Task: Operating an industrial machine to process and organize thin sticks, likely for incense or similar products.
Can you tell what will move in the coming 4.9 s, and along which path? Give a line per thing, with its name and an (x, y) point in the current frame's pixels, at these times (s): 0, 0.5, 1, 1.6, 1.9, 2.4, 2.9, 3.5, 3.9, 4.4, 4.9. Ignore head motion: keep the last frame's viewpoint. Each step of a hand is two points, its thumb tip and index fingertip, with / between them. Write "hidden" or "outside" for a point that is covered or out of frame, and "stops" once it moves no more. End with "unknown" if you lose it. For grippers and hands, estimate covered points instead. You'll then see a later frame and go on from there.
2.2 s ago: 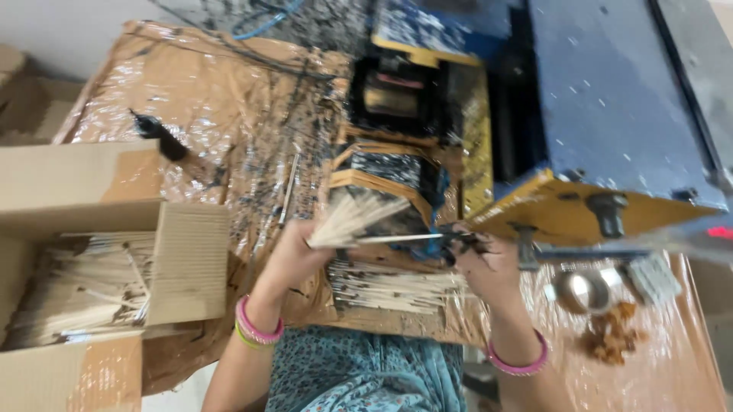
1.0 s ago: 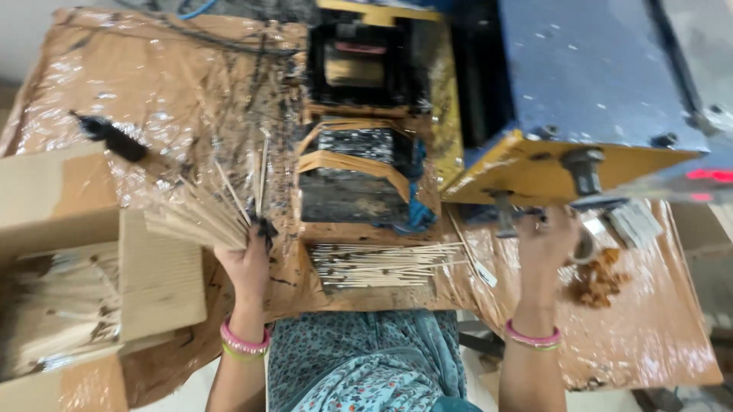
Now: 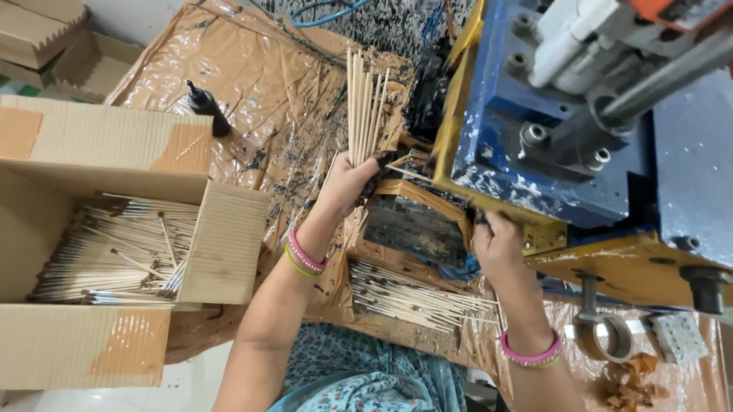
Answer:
bundle of thin wooden sticks: (363, 114) (275, 235) (358, 171) (349, 115) (309, 167) (425, 255) (364, 104) (302, 228) (419, 280) (370, 106) (333, 127)
thin wooden stick: hidden hidden (434, 231) (427, 175) (481, 195) hidden hidden hidden hidden hidden hidden
thin wooden stick: hidden hidden hidden hidden hidden (474, 264) (424, 171) hidden hidden hidden hidden
thin wooden stick: hidden hidden hidden hidden hidden hidden hidden hidden (461, 272) (427, 176) (444, 180)
left hand: (379, 160)/(383, 162) (302, 250)/(296, 238) (361, 217)/(367, 210) (375, 159)/(377, 161) (334, 199)/(340, 204) (403, 272)/(396, 267) (380, 154)/(380, 160) (317, 252)/(321, 236) (383, 275)/(380, 267) (376, 156)/(380, 157) (352, 171)/(358, 173)
right hand: (482, 225)/(476, 214) (604, 292)/(610, 284) (492, 252)/(496, 237) (481, 211)/(475, 195) (543, 243)/(545, 238) (501, 276)/(503, 264) (486, 221)/(479, 194) (573, 283)/(575, 293) (495, 285)/(499, 272) (484, 219)/(473, 197) (506, 224)/(505, 212)

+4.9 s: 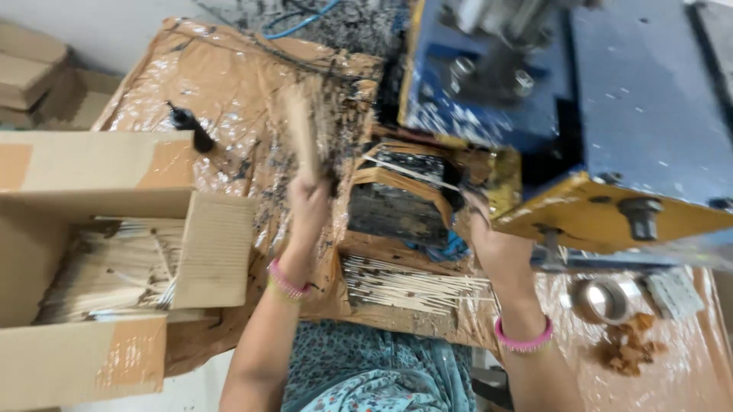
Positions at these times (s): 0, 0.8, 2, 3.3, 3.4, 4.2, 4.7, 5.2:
bundle of thin wooden sticks: (302, 137) (308, 125) (395, 271) (279, 199) (298, 223) (344, 105) (303, 215) (393, 285)
thin wooden stick: hidden hidden hidden hidden hidden (394, 164) (465, 184) hidden
left hand: (327, 177)/(332, 179) (327, 176)/(329, 179) (370, 277)/(367, 277) (310, 222)/(316, 222) (334, 232)/(341, 235) (357, 157)/(359, 162) (314, 227)/(310, 229) (373, 272)/(364, 269)
right hand: (478, 210)/(476, 198) (443, 206)/(432, 192) (478, 273)/(475, 250) (576, 253)/(584, 246) (564, 266)/(570, 265) (460, 205)/(447, 181) (516, 225)/(521, 221) (453, 270)/(444, 252)

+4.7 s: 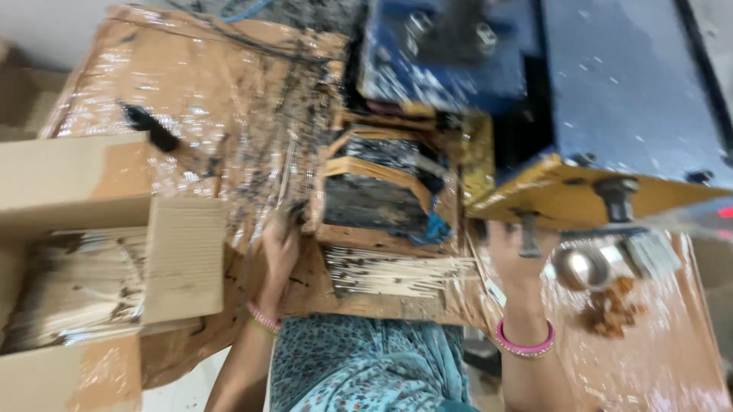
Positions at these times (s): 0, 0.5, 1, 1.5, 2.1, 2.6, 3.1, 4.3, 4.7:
bundle of thin wooden sticks: (277, 215) (372, 279) (293, 100) (293, 187) (348, 259) (298, 280) (275, 222) (315, 108) (262, 244)
thin wooden stick: hidden (400, 253) (365, 157) (402, 163) hidden hidden hidden hidden hidden
thin wooden stick: hidden hidden hidden hidden (414, 236) (331, 246) (384, 233) hidden hidden
left hand: (290, 226)/(287, 229) (351, 267)/(341, 266) (315, 143)/(318, 153) (297, 208)/(305, 197) (346, 259)/(335, 260) (312, 266)/(320, 253) (313, 239)/(317, 237) (341, 148)/(341, 149) (287, 252)/(286, 243)
right hand: (488, 207)/(492, 202) (431, 258)/(419, 241) (426, 183)/(406, 162) (466, 195)/(470, 183) (430, 242)/(430, 228) (357, 248)/(352, 231) (434, 239)/(440, 221) (455, 175)/(453, 157) (530, 231)/(534, 216)

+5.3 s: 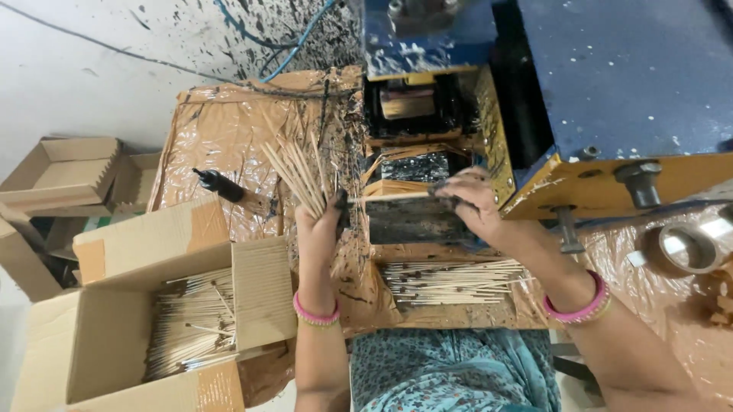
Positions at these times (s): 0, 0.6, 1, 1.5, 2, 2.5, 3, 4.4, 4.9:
bundle of thin wooden sticks: (298, 177) (324, 145) (307, 271) (368, 232) (311, 145) (291, 219) (408, 251) (381, 316) (297, 146)
thin wooden stick: hidden hidden hidden (429, 240) (404, 176) (459, 191) hidden hidden hidden
thin wooden stick: hidden hidden hidden hidden hidden hidden hidden (418, 273) (375, 181)
left hand: (335, 203)/(343, 207) (362, 172)/(365, 178) (337, 280)/(337, 268) (364, 251)/(372, 258) (346, 173)/(348, 179) (324, 238)/(329, 235) (395, 278)/(392, 282) (384, 296)/(374, 304) (324, 177)/(330, 185)
right hand: (459, 198)/(455, 184) (506, 147)/(487, 135) (576, 237)/(575, 235) (477, 239)/(473, 227) (461, 200)/(456, 189) (530, 240)/(528, 228) (483, 259)/(481, 245) (473, 286)/(471, 251) (430, 190)/(413, 180)

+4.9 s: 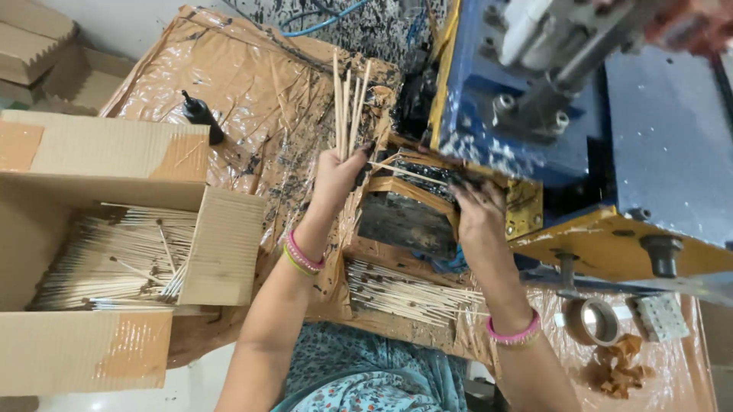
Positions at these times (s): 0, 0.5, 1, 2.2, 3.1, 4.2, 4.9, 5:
bundle of thin wooden sticks: (348, 112) (361, 120) (419, 266) (324, 193) (351, 118) (411, 260) (363, 123) (363, 123)
thin wooden stick: hidden hidden hidden hidden hidden (432, 265) (407, 172) (415, 174)
left hand: (361, 152)/(364, 163) (377, 158)/(378, 173) (391, 280)/(384, 283) (321, 222)/(324, 225) (365, 157)/(368, 164) (392, 278)/(381, 275) (371, 155)/(372, 165) (371, 157)/(372, 167)
right hand: (464, 200)/(452, 185) (473, 208)/(466, 194) (484, 293)/(494, 264) (536, 264)/(532, 271) (466, 202)/(454, 187) (477, 272)/(481, 255) (468, 215)/(461, 192) (468, 201)/(459, 183)

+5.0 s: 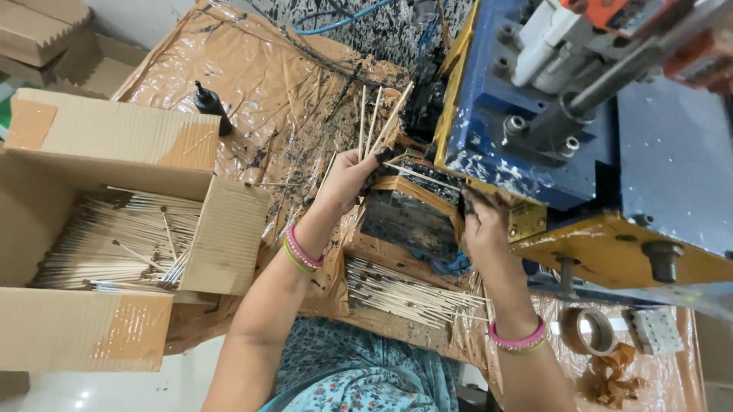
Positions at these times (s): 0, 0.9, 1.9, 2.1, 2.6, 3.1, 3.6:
bundle of thin wooden sticks: (377, 121) (377, 204) (314, 219) (321, 227) (362, 154) (364, 126) (344, 204)
thin wooden stick: hidden hidden hidden hidden (408, 205) (416, 183) hidden
left hand: (382, 156)/(382, 167) (365, 224)/(365, 236) (314, 246)/(318, 244) (316, 243)/(318, 240) (356, 188)/(360, 198) (376, 165)/(377, 172) (338, 226)/(346, 229)
right hand: (474, 207)/(467, 189) (481, 264)/(483, 254) (529, 275)/(528, 275) (509, 284)/(527, 273) (461, 235)/(466, 218) (465, 215)/(458, 193) (534, 295)/(544, 283)

